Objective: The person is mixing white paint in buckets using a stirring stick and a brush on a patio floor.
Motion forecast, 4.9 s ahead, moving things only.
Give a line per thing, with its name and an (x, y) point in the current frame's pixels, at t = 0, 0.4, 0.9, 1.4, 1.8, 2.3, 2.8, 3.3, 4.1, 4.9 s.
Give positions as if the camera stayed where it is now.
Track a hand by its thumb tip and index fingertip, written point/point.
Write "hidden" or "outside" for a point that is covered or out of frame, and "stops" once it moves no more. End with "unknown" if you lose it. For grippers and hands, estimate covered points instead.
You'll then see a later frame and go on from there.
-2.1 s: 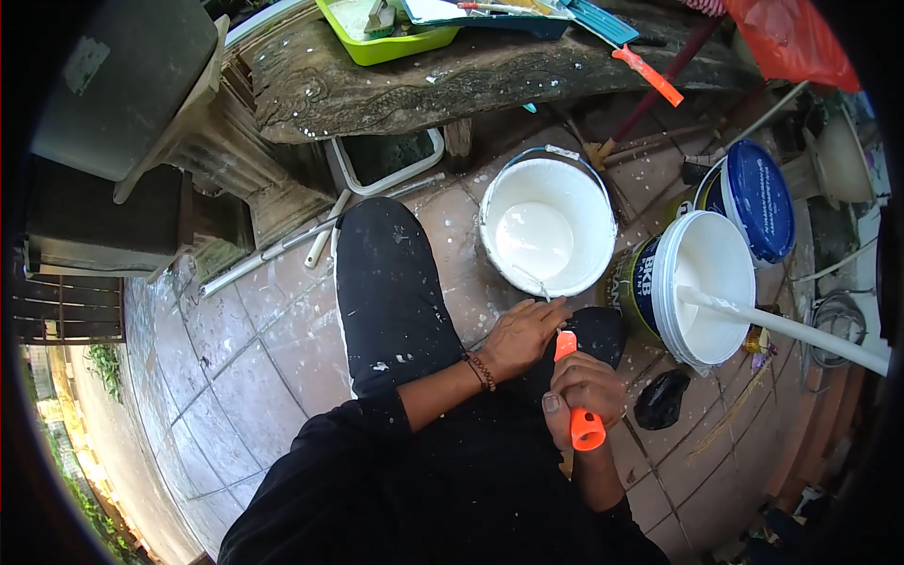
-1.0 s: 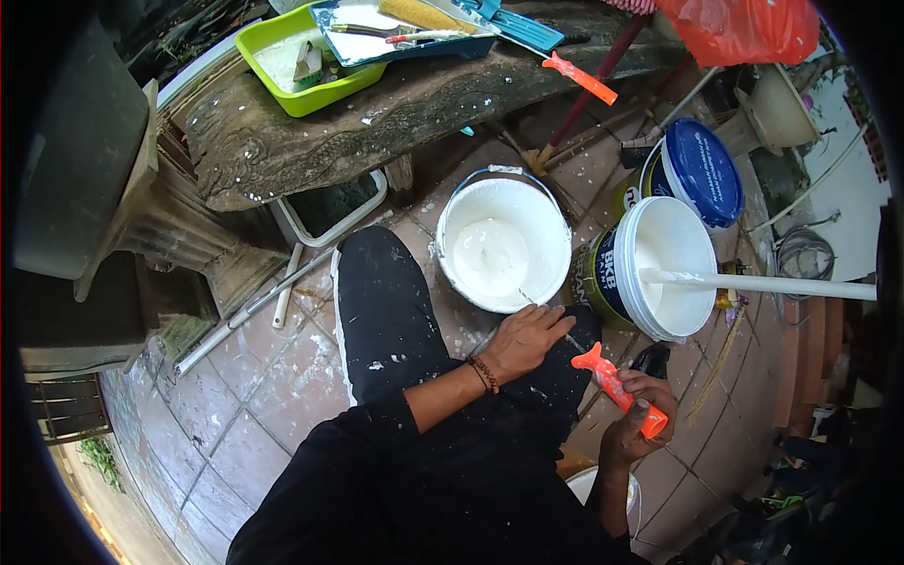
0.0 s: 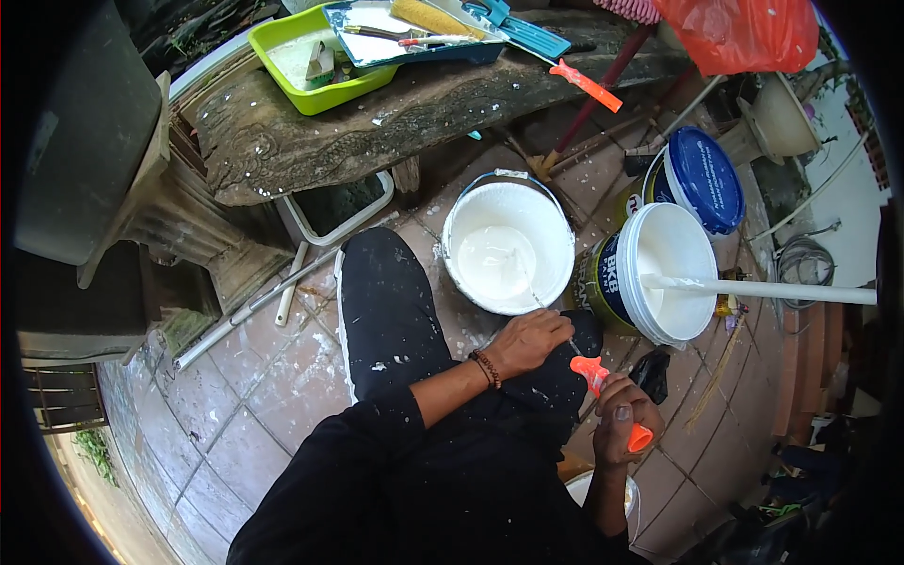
orange-handled paint roller: (583, 366) (564, 349) (573, 374) (560, 336) (536, 339) (551, 348) (534, 345) (528, 322) (556, 334) (526, 328)
left hand: (557, 337)/(565, 331) (537, 323)/(544, 318) (542, 347)/(552, 338) (541, 312)/(546, 302) (522, 325)/(527, 315) (525, 337)/(536, 326) (510, 324)/(526, 311) (511, 304)/(523, 293) (527, 327)/(535, 321) (509, 309)/(520, 298)
right hand: (619, 403)/(614, 418) (587, 393)/(586, 404) (597, 418)/(604, 432) (556, 396)/(574, 403) (532, 396)/(551, 403) (554, 398)/(574, 406) (527, 409)/(548, 412) (517, 373)/(538, 379) (570, 366)/(592, 378) (514, 388)/(537, 390)

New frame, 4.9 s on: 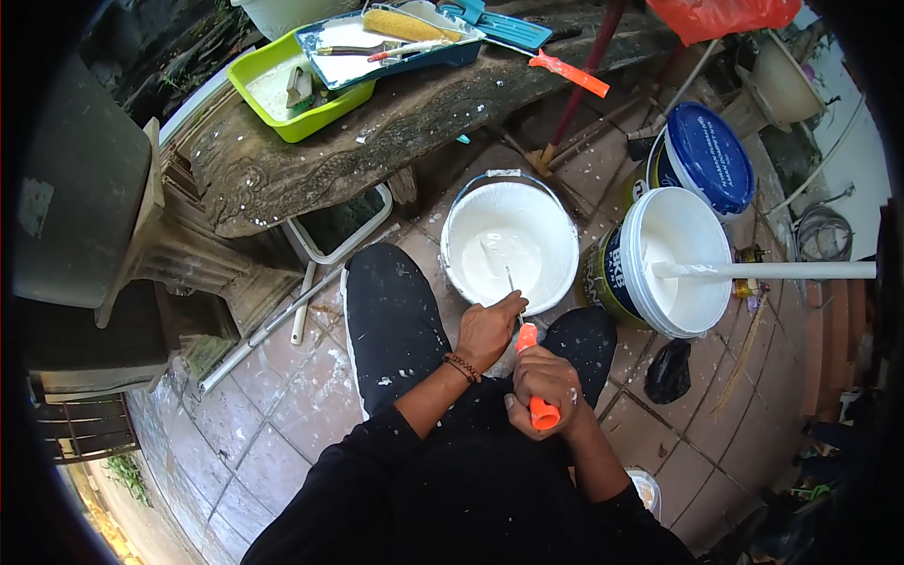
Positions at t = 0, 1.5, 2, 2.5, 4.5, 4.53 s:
orange-handled paint roller: (527, 333) (527, 332) (588, 300) (594, 330) (584, 324) (581, 322)
right hand: (512, 397)/(535, 399) (517, 396)/(541, 399) (583, 336)/(606, 341) (613, 362)/(637, 364) (605, 348)/(614, 360) (599, 343)/(608, 355)

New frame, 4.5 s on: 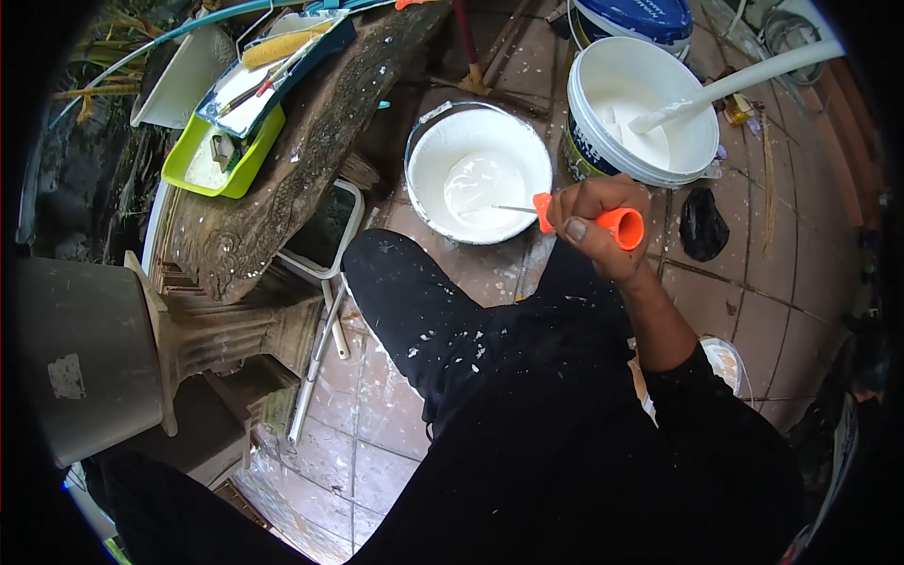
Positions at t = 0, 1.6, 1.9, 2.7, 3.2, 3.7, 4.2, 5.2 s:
orange-handled paint roller: (542, 212) (521, 176) (528, 195) (544, 204) (523, 202) (549, 207) (590, 240) (587, 270)
white paintbrush with red-tipped handle: (284, 69) (284, 69) (284, 69) (241, 31) (392, 141) (410, 165) (422, 180) (457, 191)
right hand: (571, 225)/(592, 233) (538, 152)/(557, 166) (544, 185)/(567, 195) (561, 206)/(581, 216) (529, 200)/(558, 209) (553, 198)/(563, 192) (577, 247)/(591, 216) unknown

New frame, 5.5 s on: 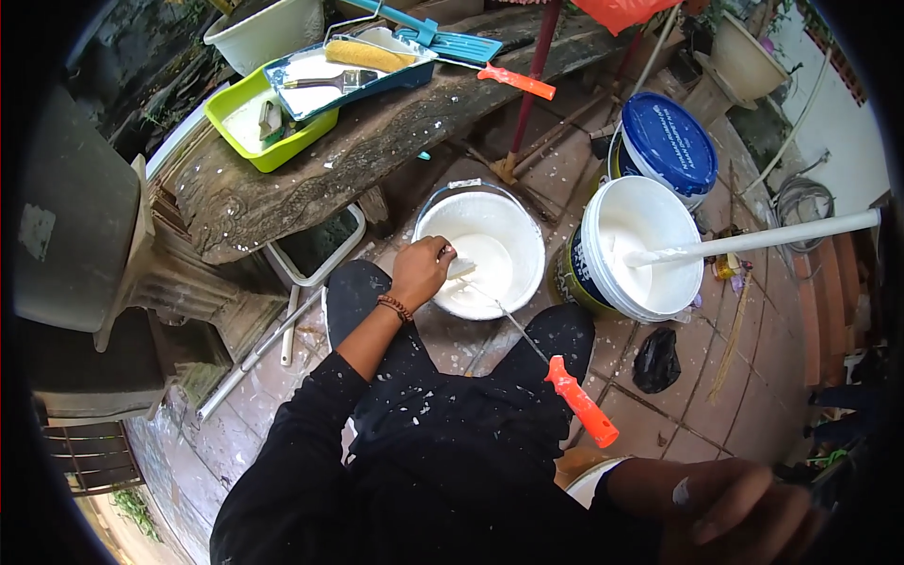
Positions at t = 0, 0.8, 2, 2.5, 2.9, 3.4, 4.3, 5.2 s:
orange-handled paint roller: (557, 370) (534, 297) (382, 259) (380, 254) (383, 258) (354, 253) (341, 256) (341, 256)
white paintbrush with red-tipped handle: (455, 263) (461, 252) (437, 267) stops
left hand: (455, 254)/(447, 251) (457, 247)/(450, 243) (424, 258)/(417, 256) (424, 257)/(413, 257) (431, 262)/(410, 254) (424, 274)/(386, 258) (360, 326)/(348, 298) (377, 376)/(380, 366)
right hand: outside/(736, 558) (516, 305)/(527, 298) (477, 373)/(483, 335) (478, 368)/(484, 338) (478, 368)/(482, 340) (478, 369)/(482, 340) (542, 288)/(550, 253) (556, 378)/(556, 365)

